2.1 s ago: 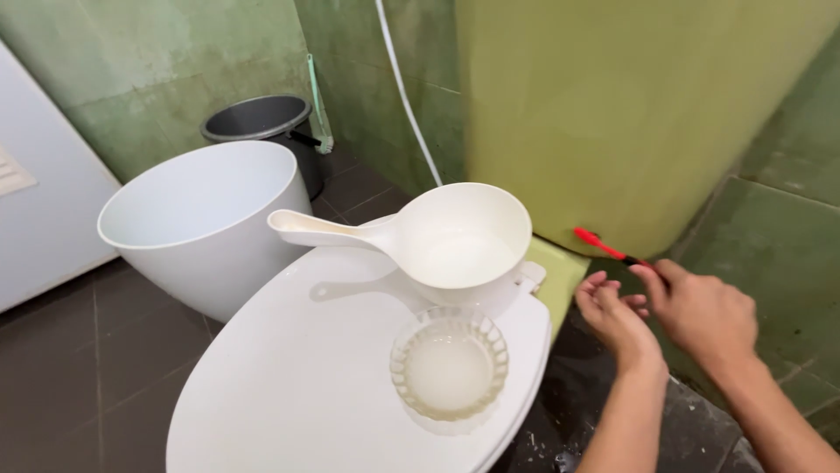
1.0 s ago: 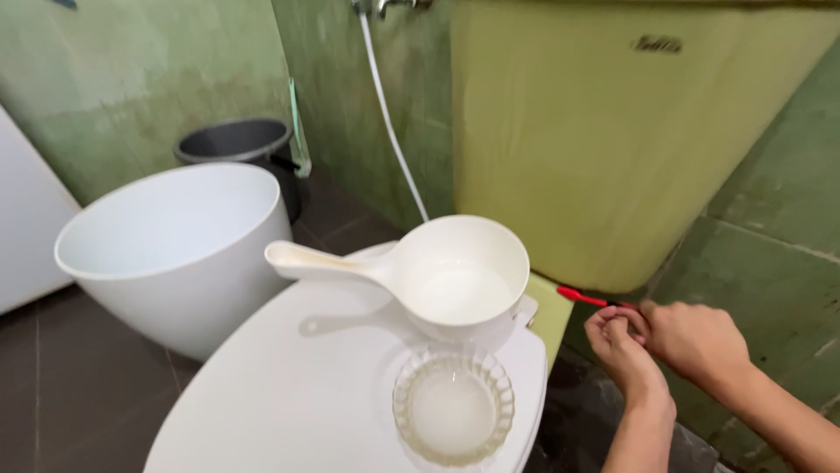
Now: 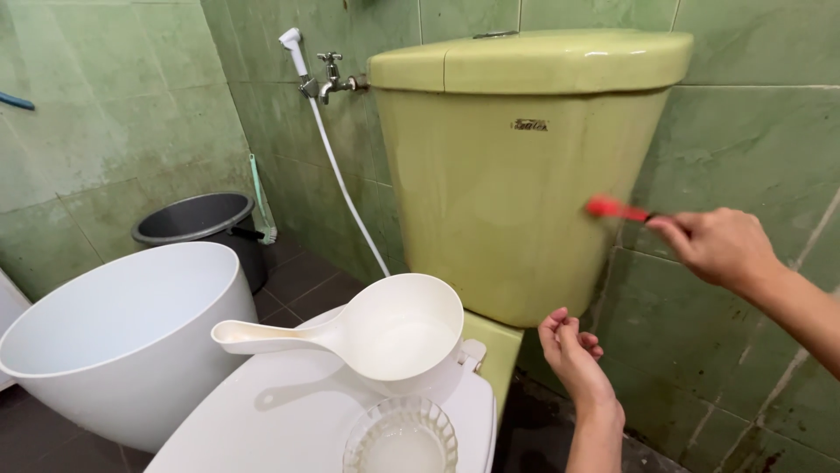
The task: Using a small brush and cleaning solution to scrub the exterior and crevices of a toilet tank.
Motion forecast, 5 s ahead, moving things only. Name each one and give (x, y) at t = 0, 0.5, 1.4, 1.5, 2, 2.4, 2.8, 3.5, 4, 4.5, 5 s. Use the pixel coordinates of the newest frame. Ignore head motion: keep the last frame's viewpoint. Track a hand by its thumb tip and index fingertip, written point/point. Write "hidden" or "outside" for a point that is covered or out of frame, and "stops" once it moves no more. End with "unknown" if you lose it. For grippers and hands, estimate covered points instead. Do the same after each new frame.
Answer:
red and black toothbrush: (644, 217) (540, 282) (486, 284) (487, 293) (473, 285) (483, 300) (511, 320) (572, 336) (540, 336) (543, 360) (587, 370)
left hand: (568, 321)/(568, 312) (535, 323)/(534, 311) (499, 325)/(489, 307) (498, 328)/(496, 305) (513, 328)/(533, 313) (502, 334)/(498, 316) (525, 350)/(524, 331) (552, 382)/(553, 362) (562, 385)/(571, 364) (558, 400)/(575, 385) (564, 450)/(565, 440)
right hand: (670, 210)/(672, 214) (554, 315)/(579, 320) (503, 310)/(523, 319) (503, 313)/(515, 312) (491, 293)/(507, 302) (497, 300)/(513, 308) (530, 342)/(558, 355) (581, 342)/(615, 359) (550, 344)/(584, 383) (553, 377)/(572, 403) (606, 384)/(634, 424)

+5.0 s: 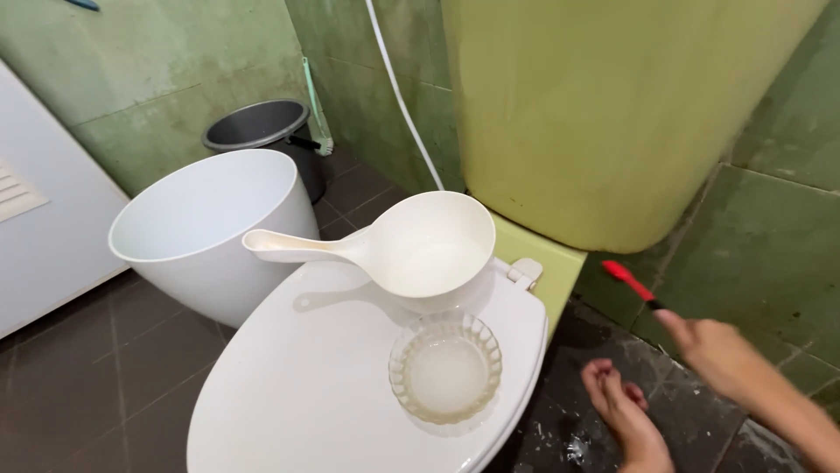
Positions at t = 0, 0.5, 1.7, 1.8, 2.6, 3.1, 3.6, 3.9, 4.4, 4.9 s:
red and black toothbrush: (648, 298) (575, 313) (564, 278) (564, 275) outside outside outside outside outside outside
left hand: (609, 373)/(612, 364) (566, 384)/(566, 375) (536, 263)/(520, 247) (525, 244)/(511, 231) outside outside outside outside outside outside
right hand: (669, 314)/(694, 357) (588, 323)/(618, 352) (573, 286)/(605, 323) (579, 273)/(614, 320) outside outside outside outside outside outside

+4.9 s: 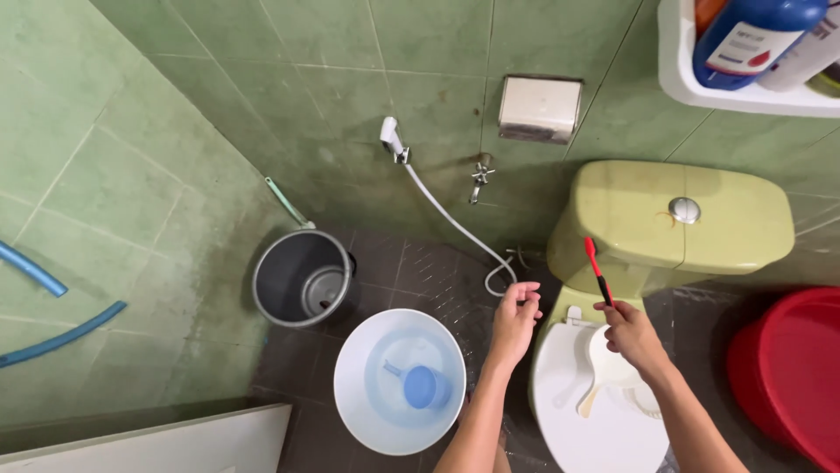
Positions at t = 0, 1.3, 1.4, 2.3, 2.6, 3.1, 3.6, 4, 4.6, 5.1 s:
red and black toothbrush: (600, 277) (620, 251) (606, 245) (611, 236) (616, 234) (625, 250) (623, 241) (614, 231) (650, 249) (628, 236)
left hand: (535, 300)/(537, 287) (543, 250)/(546, 245) (536, 242)/(538, 234) (557, 282)/(559, 265) (561, 288)/(565, 271) (554, 291)/(560, 274) (557, 290)/(562, 274) (559, 291)/(564, 275) (561, 295)/(566, 279) (563, 296)/(570, 280)
right hand: (609, 310)/(596, 311) (634, 274)/(635, 254) (624, 270)/(622, 249) (613, 253)/(623, 253) (609, 249)/(615, 249) (625, 266)/(636, 273) (631, 255)/(652, 267) (625, 245)/(651, 258) (654, 263)/(680, 272) (628, 248)/(650, 255)

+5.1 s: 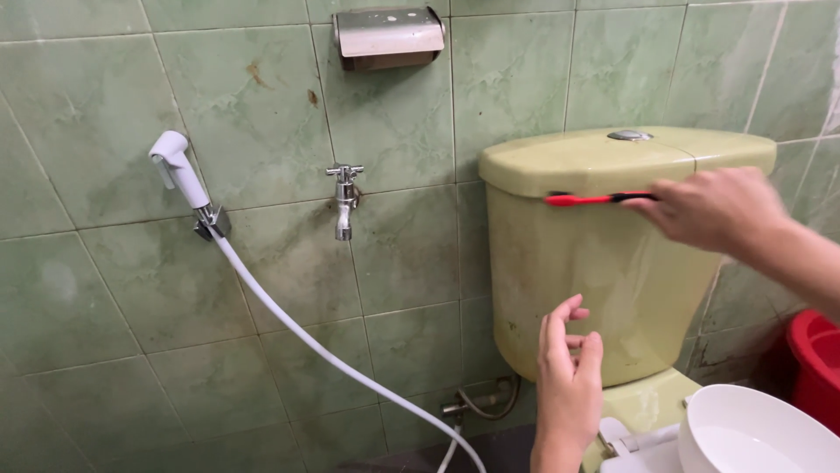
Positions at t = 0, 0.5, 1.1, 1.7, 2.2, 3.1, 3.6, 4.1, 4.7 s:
red and black toothbrush: (612, 198) (624, 201) (644, 208) (679, 221) (668, 208) (640, 217) (666, 224) (720, 213) (650, 206)
left hand: (593, 336)/(580, 299) (594, 340)/(578, 303) (592, 345)/(577, 308) (584, 362)/(566, 319) (577, 372)/(560, 331) (591, 366)/(572, 325) (599, 359)/(580, 318) (608, 366)/(590, 326) (615, 370)/(597, 327)
right hand: (626, 209)/(664, 213) (644, 212)/(676, 212) (657, 218)/(672, 209) (688, 234)/(712, 242) (685, 215)/(696, 209) (661, 228)/(710, 239) (683, 241)/(740, 258) (729, 227)/(763, 224) (672, 213)/(720, 225)

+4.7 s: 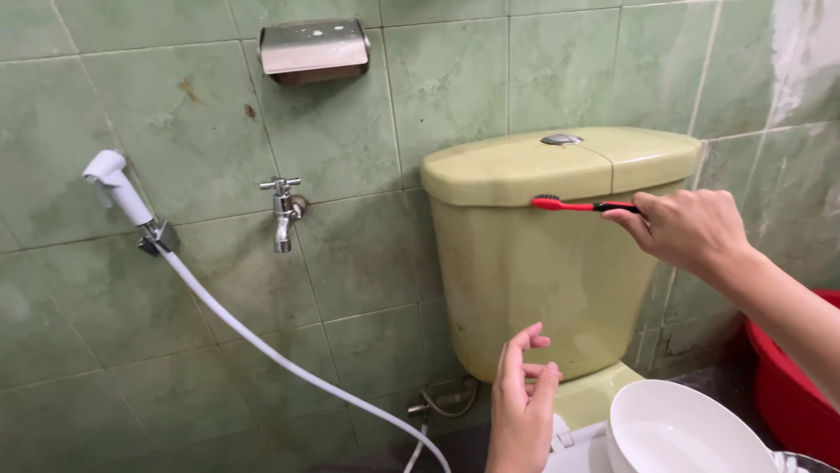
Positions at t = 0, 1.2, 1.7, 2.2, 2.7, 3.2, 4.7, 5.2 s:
red and black toothbrush: (595, 208) (549, 271) (569, 253) (536, 238) (527, 293) (536, 229) hidden (648, 329)
white plastic water dipper: (686, 434) (686, 434) (686, 434) (686, 434) (686, 434) (686, 434) (680, 439) (463, 423)
left hand: (553, 369)/(539, 328) (496, 346)/(482, 316) (508, 349)/(493, 316) (511, 352)/(498, 320) (515, 349)/(499, 318) (510, 345)/(493, 314) outside (514, 462)/outside
right hand: (614, 214)/(660, 225) (599, 258)/(548, 238) (614, 280)/(568, 268) (570, 243)/(532, 236) (568, 287)/(532, 273) (583, 266)/(506, 245) unknown

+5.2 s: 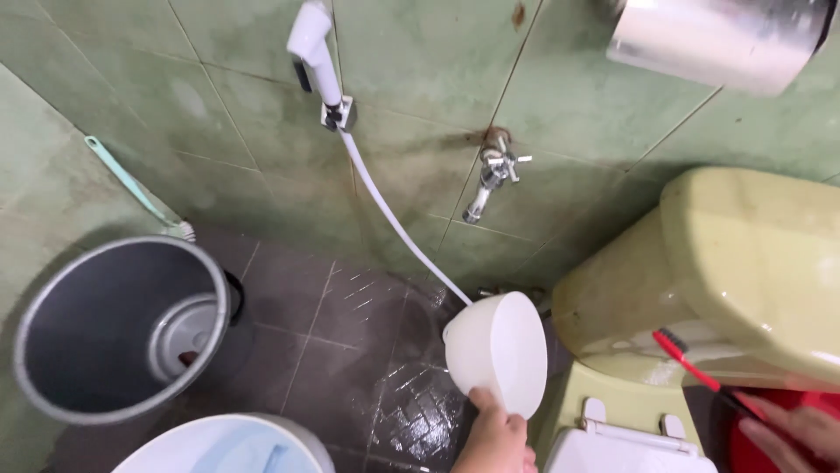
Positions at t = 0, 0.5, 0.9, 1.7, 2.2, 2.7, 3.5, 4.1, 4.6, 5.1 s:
red and black toothbrush: (717, 388) (717, 295) (654, 244) (609, 249) (606, 283) (585, 264) (598, 237) (601, 321) (615, 331) (611, 364)
white plastic water dipper: (499, 361) (606, 246) (512, 282) (475, 295) (484, 299) (485, 300) (484, 311) (459, 371) (494, 374) (463, 391)
left hand: (522, 418)/(489, 396) (613, 309)/(564, 301) (535, 342)/(501, 332) (509, 358)/(492, 356) (514, 358)/(499, 357) (511, 360)/(489, 357) (511, 369)/(490, 365) (480, 435)/(458, 418) (504, 400)/(491, 387) (476, 390)/(469, 381)
right hand: (748, 427)/(749, 396) (776, 300)/(747, 280) (711, 240)/(676, 241) (647, 239)/(648, 239) (632, 257)/(623, 263) (611, 261)/(605, 263) (634, 269)/(631, 268) (622, 357)/(622, 354) (633, 361)/(622, 329) (628, 393)/(618, 359)

